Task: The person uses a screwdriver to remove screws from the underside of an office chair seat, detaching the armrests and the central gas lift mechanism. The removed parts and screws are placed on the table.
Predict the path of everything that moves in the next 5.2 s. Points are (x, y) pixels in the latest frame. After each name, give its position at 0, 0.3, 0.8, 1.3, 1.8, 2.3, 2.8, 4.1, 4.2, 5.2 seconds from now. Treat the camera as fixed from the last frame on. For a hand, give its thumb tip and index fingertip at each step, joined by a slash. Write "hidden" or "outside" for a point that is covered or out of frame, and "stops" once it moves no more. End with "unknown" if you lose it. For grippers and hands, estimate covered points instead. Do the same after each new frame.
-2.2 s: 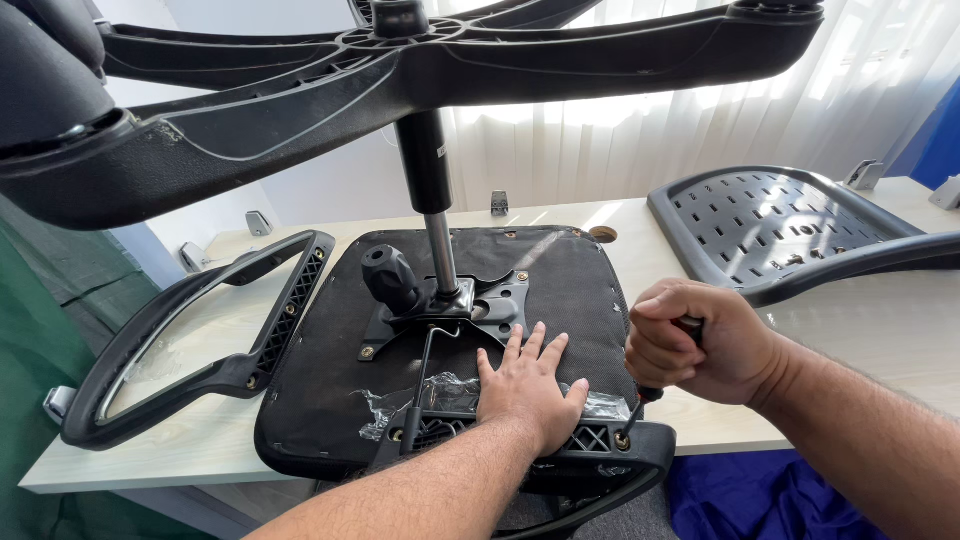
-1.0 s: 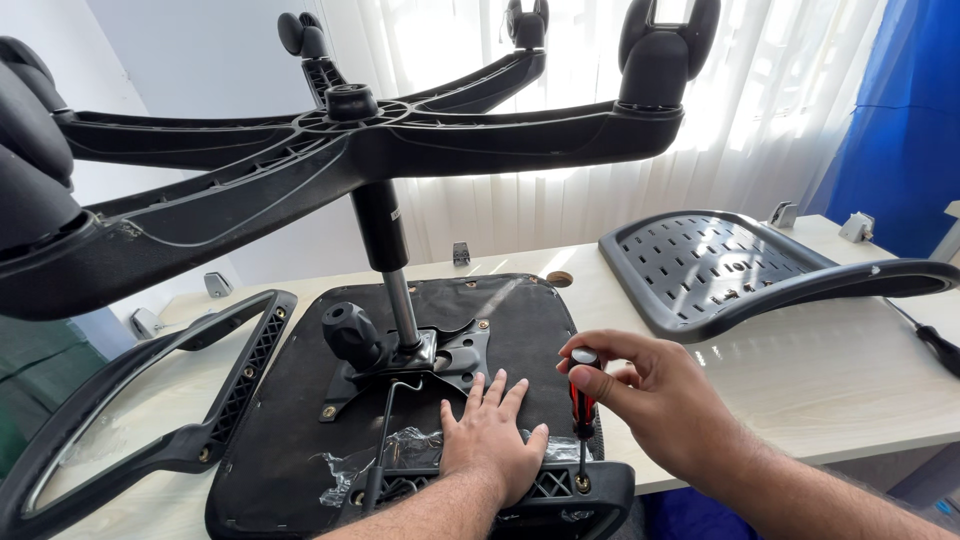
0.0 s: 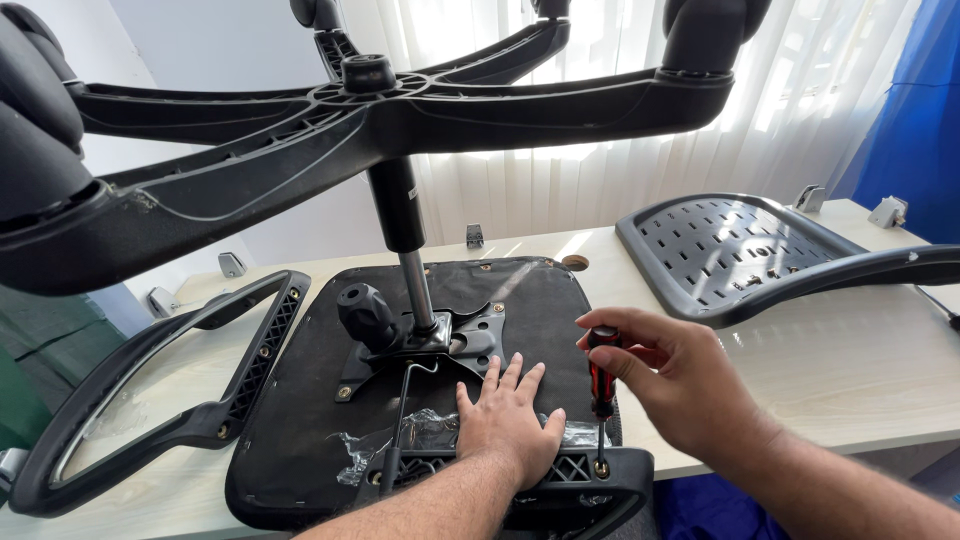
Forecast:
red and black screwdriver: (603, 393) (621, 391) (634, 396) (616, 392) (608, 389) (621, 419) (620, 416) (611, 411) (611, 415) (617, 403)
right hand: (592, 358)/(581, 321) (631, 353)/(632, 331) (638, 359)/(653, 331) (612, 360)/(617, 326) (606, 325)/(586, 327) (632, 355)/(640, 390) (630, 339)/(643, 379) (602, 329)/(604, 380) (591, 327)/(610, 383) (643, 299)/(609, 352)

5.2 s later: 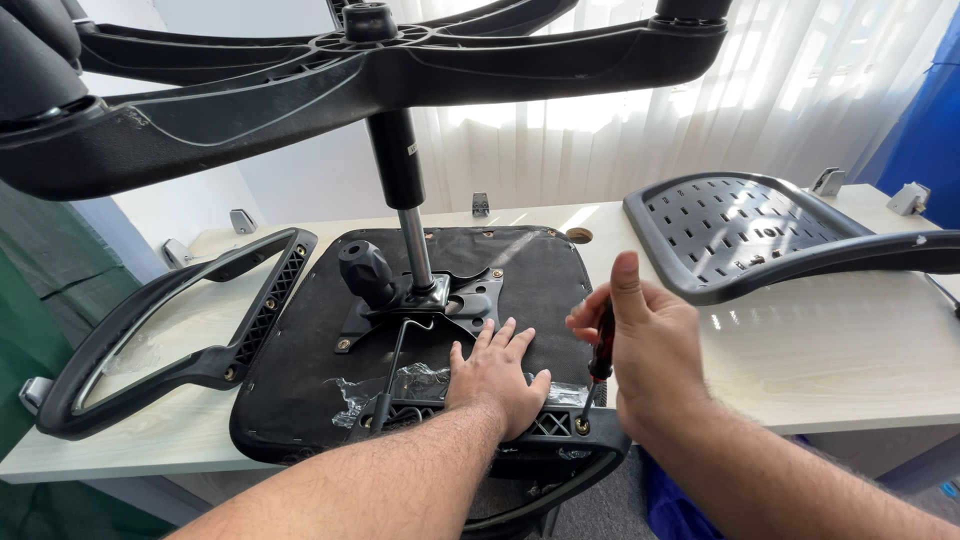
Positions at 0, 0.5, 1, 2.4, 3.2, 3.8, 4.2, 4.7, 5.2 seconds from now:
red and black screwdriver: (602, 360) (592, 364) (588, 352) (583, 370) (585, 366) (594, 370) (590, 371) (602, 366) (585, 368)
right hand: (634, 261)/(598, 311) (590, 284)/(608, 326) (579, 261)/(571, 298) (553, 364)/(608, 353) (561, 372)/(587, 342) (576, 368)/(629, 353) (588, 383)/(612, 368) (604, 334)/(619, 348) (591, 379)/(615, 366)

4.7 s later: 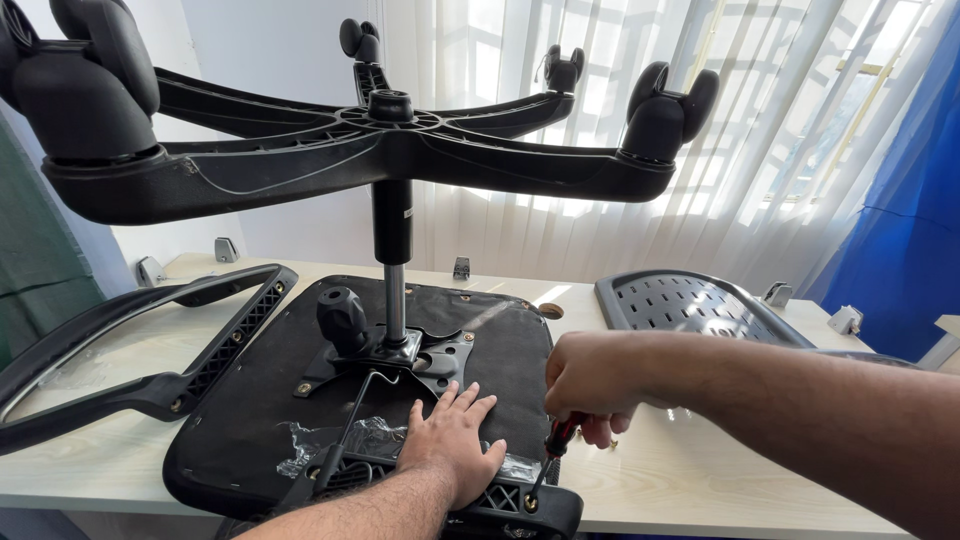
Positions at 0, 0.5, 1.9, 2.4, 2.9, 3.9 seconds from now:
red and black screwdriver: (559, 441) (543, 442) (536, 443) (545, 437) (549, 448) (541, 437)
right hand: (564, 409)/(577, 425) (547, 453)/(571, 443) (521, 442)/(573, 426) (536, 415)/(579, 425) (557, 465)/(579, 441) (507, 409)/(565, 413)

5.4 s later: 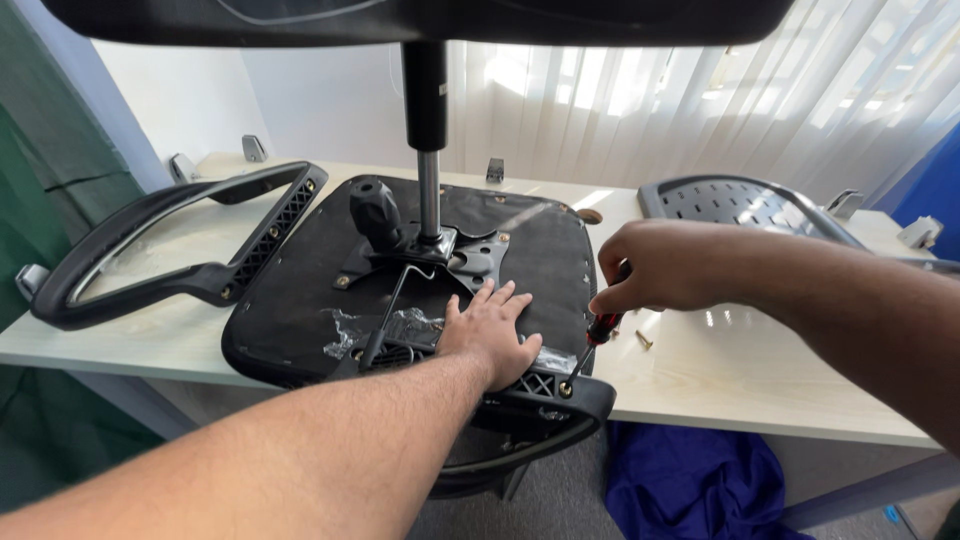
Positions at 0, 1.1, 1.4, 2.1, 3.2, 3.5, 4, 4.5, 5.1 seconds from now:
right hand: (596, 311)/(634, 303) (586, 297)/(627, 303) (576, 295)/(605, 297) (591, 311)/(630, 309) (586, 304)/(625, 314) (579, 305)/(625, 312) (591, 305)/(634, 314) (591, 307)/(634, 318) (587, 314)/(613, 307)

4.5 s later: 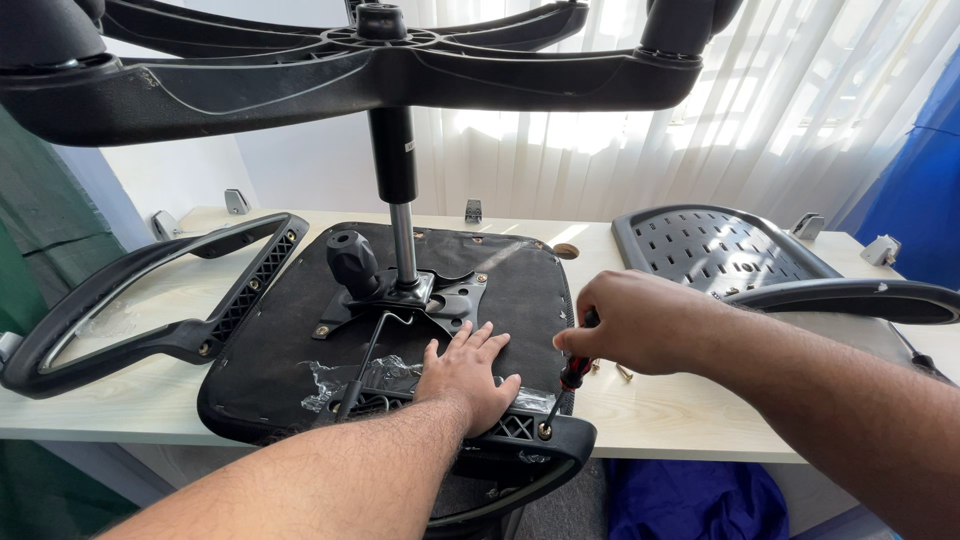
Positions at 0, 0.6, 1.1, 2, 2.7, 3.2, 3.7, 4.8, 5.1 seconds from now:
right hand: (558, 349)/(602, 357) (554, 356)/(580, 347) (559, 355)/(582, 345) (560, 353)/(595, 352) (557, 371)/(567, 353) (553, 373)/(573, 362) (540, 353)/(572, 352) (562, 353)/(602, 353) (575, 343)/(599, 345)

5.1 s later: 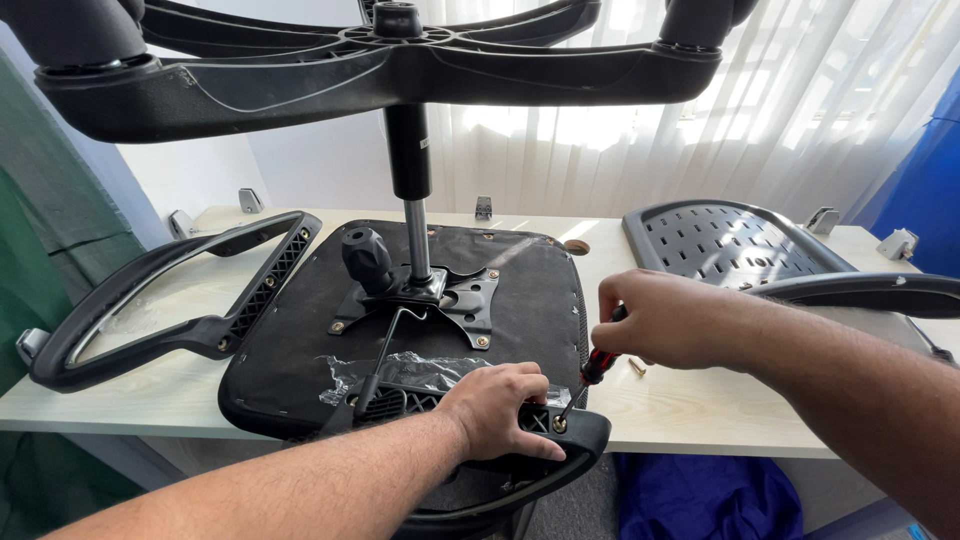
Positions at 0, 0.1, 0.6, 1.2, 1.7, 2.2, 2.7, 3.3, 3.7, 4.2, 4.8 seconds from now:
red and black screwdriver: (598, 363) (595, 361) (595, 360) (587, 361) (590, 363) (600, 363) (594, 362) (578, 345) (578, 338) stops
right hand: (593, 338)/(616, 340) (596, 350)/(609, 342) (581, 338)/(613, 346) (568, 340)/(601, 347) (566, 332)/(605, 338) (578, 335)/(612, 338) (569, 340)/(596, 333) (567, 327)/(574, 286) (575, 299)/(582, 270) (575, 283)/(583, 273) (583, 273)/(575, 266)

